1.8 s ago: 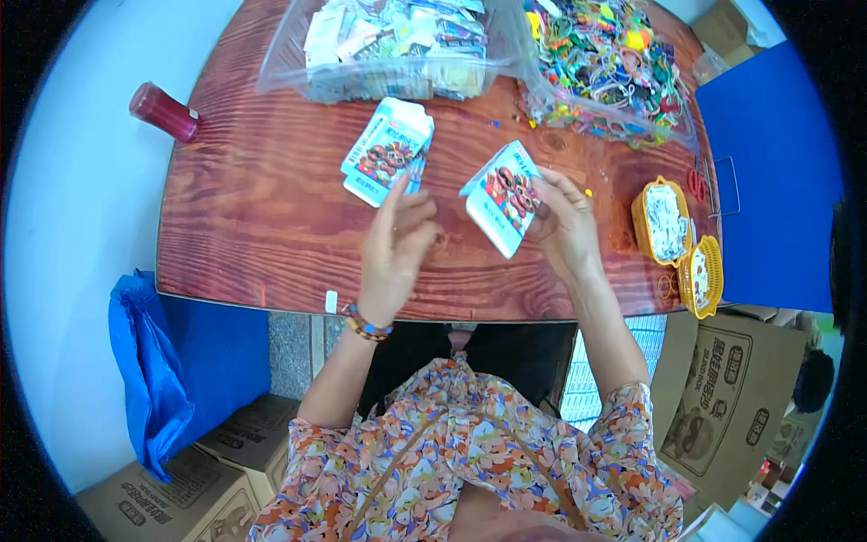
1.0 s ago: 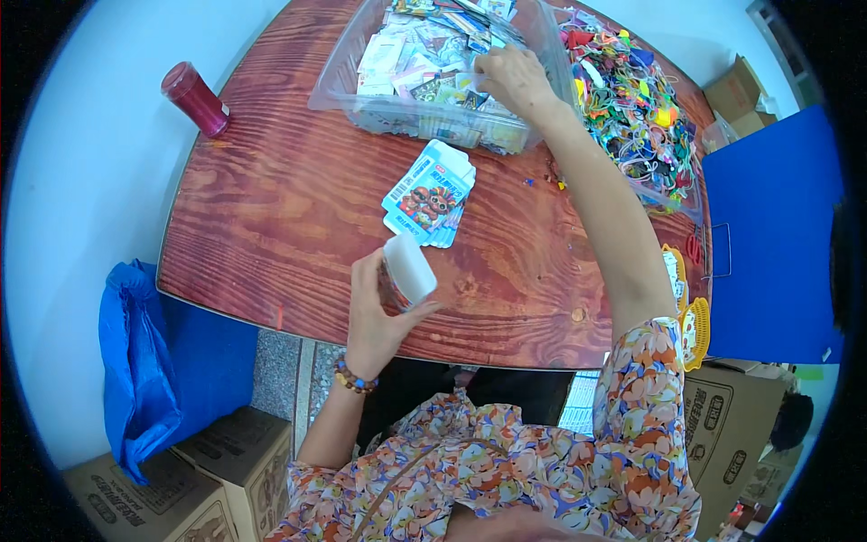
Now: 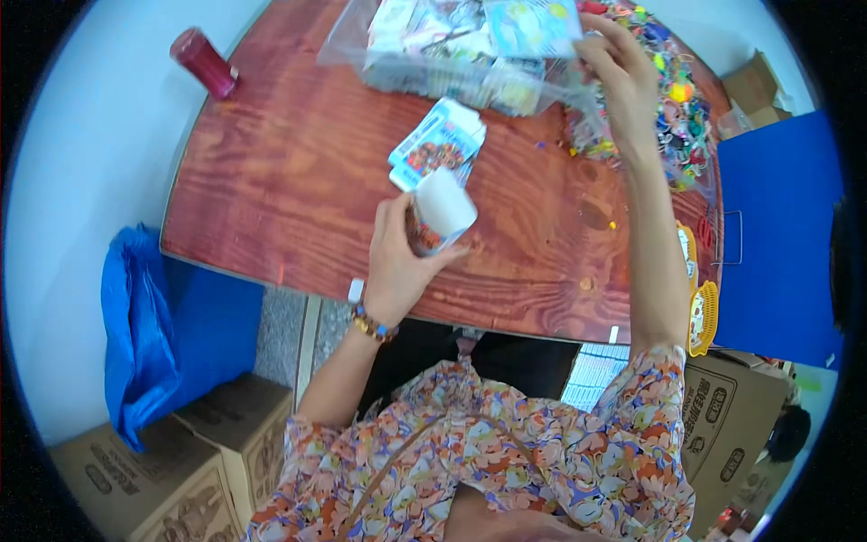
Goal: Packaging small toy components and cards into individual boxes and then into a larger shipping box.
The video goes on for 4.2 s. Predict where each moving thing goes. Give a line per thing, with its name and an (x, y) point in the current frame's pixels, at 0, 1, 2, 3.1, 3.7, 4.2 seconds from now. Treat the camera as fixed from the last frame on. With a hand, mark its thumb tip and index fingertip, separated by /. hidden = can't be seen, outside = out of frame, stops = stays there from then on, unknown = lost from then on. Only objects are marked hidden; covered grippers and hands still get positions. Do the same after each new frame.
small blue cartoon box: (438, 214) (518, 224) (537, 195) (527, 213) (562, 250) (585, 273)
left hand: (462, 252)/(417, 196) (512, 258)/(499, 191) (532, 232)/(517, 168) (521, 247)/(509, 189) (556, 287)/(552, 225) (573, 307)/(583, 246)
right hand: (581, 46)/(575, 26) (557, 247)/(556, 220) (609, 156)/(604, 158) (595, 157)/(587, 161) (672, 255)/(675, 248) (662, 254)/(665, 244)

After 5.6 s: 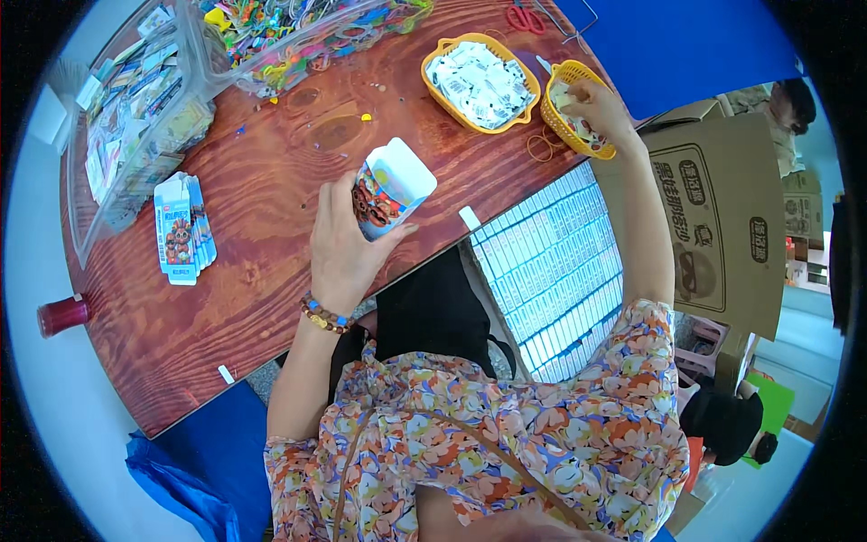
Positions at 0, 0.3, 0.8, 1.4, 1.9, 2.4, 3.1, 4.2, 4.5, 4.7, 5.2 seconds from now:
small blue cartoon box: (389, 190) (386, 189) (383, 184) (324, 181) (305, 201) (305, 253) (318, 264) (325, 277) (327, 279) (333, 272) (346, 270)
small pale yellow card: (565, 99) (583, 104) (402, 160) hidden hidden hidden hidden hidden hidden hidden hidden
left hand: (407, 227)/(359, 173) (405, 227)/(355, 171) (400, 220)/(348, 175) (359, 210)/(292, 180) (318, 220)/(263, 194) (295, 257)/(275, 224) (316, 270)/(299, 241) (325, 273)/(289, 237) (327, 273)/(293, 237) (322, 267)/(303, 239) (326, 271)/(316, 243)
right hand: (566, 103)/(572, 93) (582, 96)/(586, 96) (415, 150)/(411, 146) (362, 188)/(346, 170) (337, 207)/(324, 179) (324, 232)/(302, 218) (327, 240)/(312, 231) (336, 246)/(309, 240) (345, 257)/(315, 248) (356, 254)/(320, 236) (369, 278)/(351, 247)

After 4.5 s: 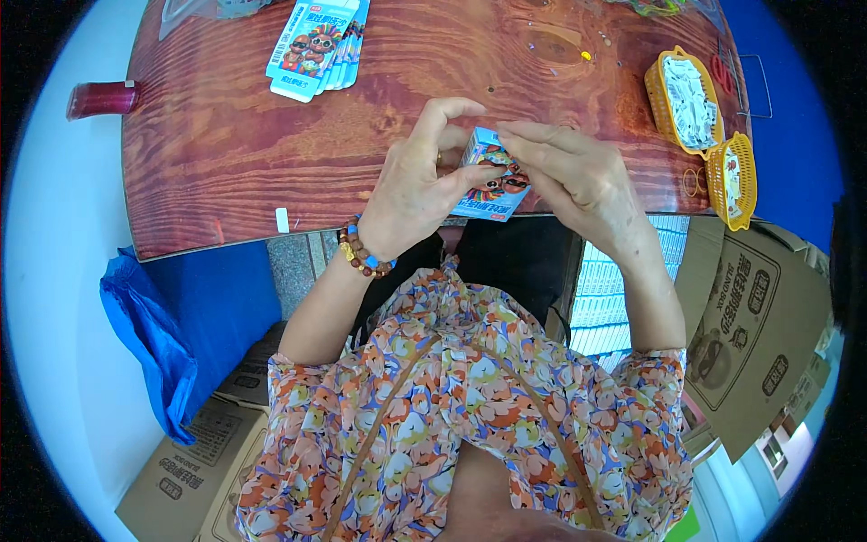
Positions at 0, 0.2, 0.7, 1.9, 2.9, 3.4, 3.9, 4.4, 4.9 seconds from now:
small blue cartoon box: (310, 47) (310, 47) (310, 47) (310, 47) (397, 93) (412, 108) (422, 132) (437, 164) (439, 165)
left hand: (496, 170)/(475, 113) (498, 162)/(492, 122) (487, 167)/(493, 134) (483, 118)/(480, 75) (395, 136)/(341, 61) (395, 114)/(361, 79) (398, 141)/(374, 83) (412, 166)/(391, 105) (417, 166)/(391, 100)
right hand: (527, 166)/(505, 139) (532, 170)/(515, 131) (532, 200)/(527, 161) (625, 377)/(625, 372) (408, 60)/(392, 27) (428, 89)/(421, 56) (439, 98)/(424, 72) (445, 96)/(425, 85) (445, 121)/(419, 104)

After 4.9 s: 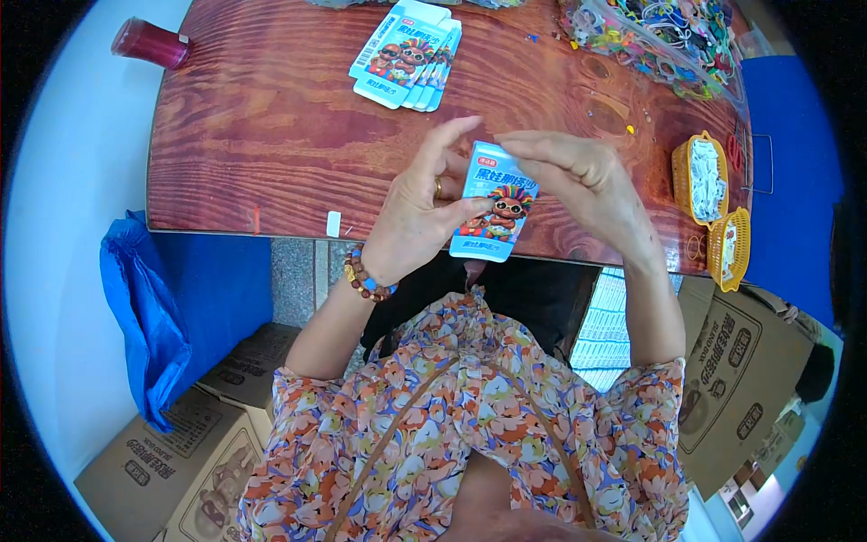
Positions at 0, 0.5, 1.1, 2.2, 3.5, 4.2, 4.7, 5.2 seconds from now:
small blue cartoon box: (494, 203) (496, 207) (458, 131) (414, 119) (518, 138) (536, 95) (540, 86) (523, 99)
left hand: (489, 202)/(477, 137) (492, 202)/(492, 149) (491, 165)/(398, 59) (447, 159)/(386, 95) (513, 172)/(489, 103) (538, 135)/(515, 59) (535, 123)/(516, 48) (523, 139)/(498, 63)
right hand: (525, 169)/(506, 148) (524, 182)/(511, 159) (472, 98)/(454, 97) outside (660, 54)/(656, 40) outside (603, 53)/(595, 40) outside

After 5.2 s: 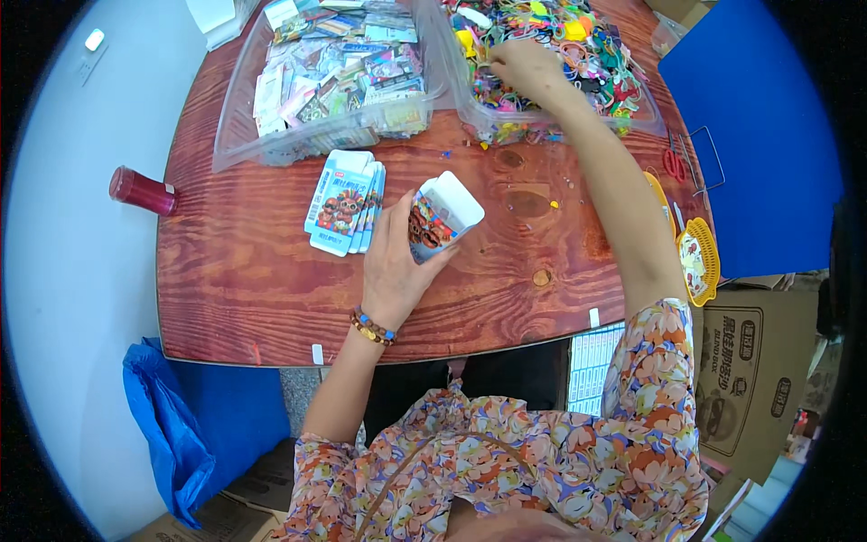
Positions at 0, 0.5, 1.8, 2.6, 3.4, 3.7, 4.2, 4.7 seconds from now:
small blue cartoon box: (440, 217) (488, 225) (564, 261) (572, 264) (566, 266) (565, 267) (558, 268) (556, 267)
left hand: (451, 249)/(411, 193) (488, 254)/(461, 195) (556, 294)/(552, 231) (568, 293)/(561, 234) unknown
right hand: (494, 65)/(498, 64) (506, 199)/(512, 196) (647, 202)/(649, 208) (679, 251)/(685, 253) (691, 234)/(691, 236) (692, 241)/(692, 240) (691, 253)/(692, 250) (692, 249)/(691, 253)

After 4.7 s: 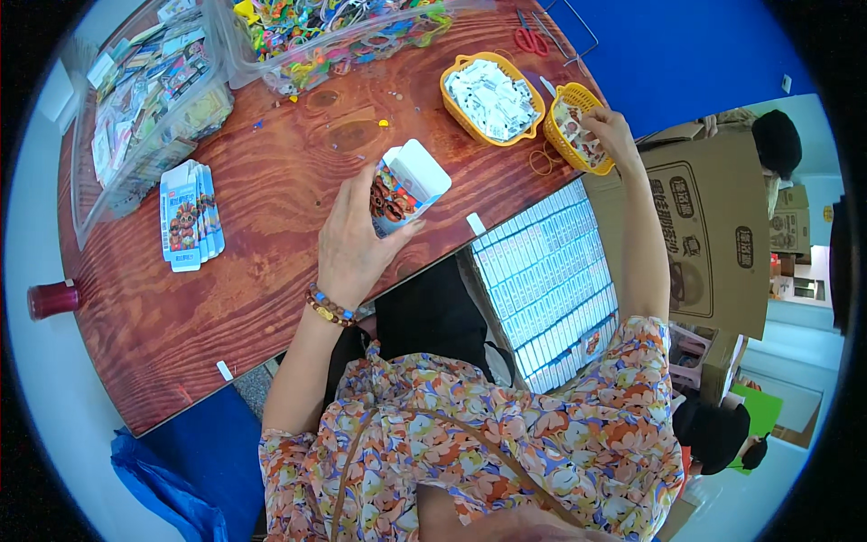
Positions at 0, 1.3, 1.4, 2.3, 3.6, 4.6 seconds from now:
small blue cartoon box: (405, 188) (406, 183) (409, 184) (334, 185) (331, 268) (338, 276)
small cartoon card: hidden (592, 103) (538, 110) hidden hidden hidden
left hand: (417, 224)/(374, 162) (412, 220)/(367, 162) (416, 220)/(372, 160) (365, 214)/(301, 175) (322, 272)/(304, 240) (334, 276)/(301, 227)
right hand: (583, 121)/(584, 126) (602, 110)/(602, 110) (552, 119)/(550, 118) (359, 209)/(351, 186) (339, 235)/(322, 230) (359, 253)/(327, 234)

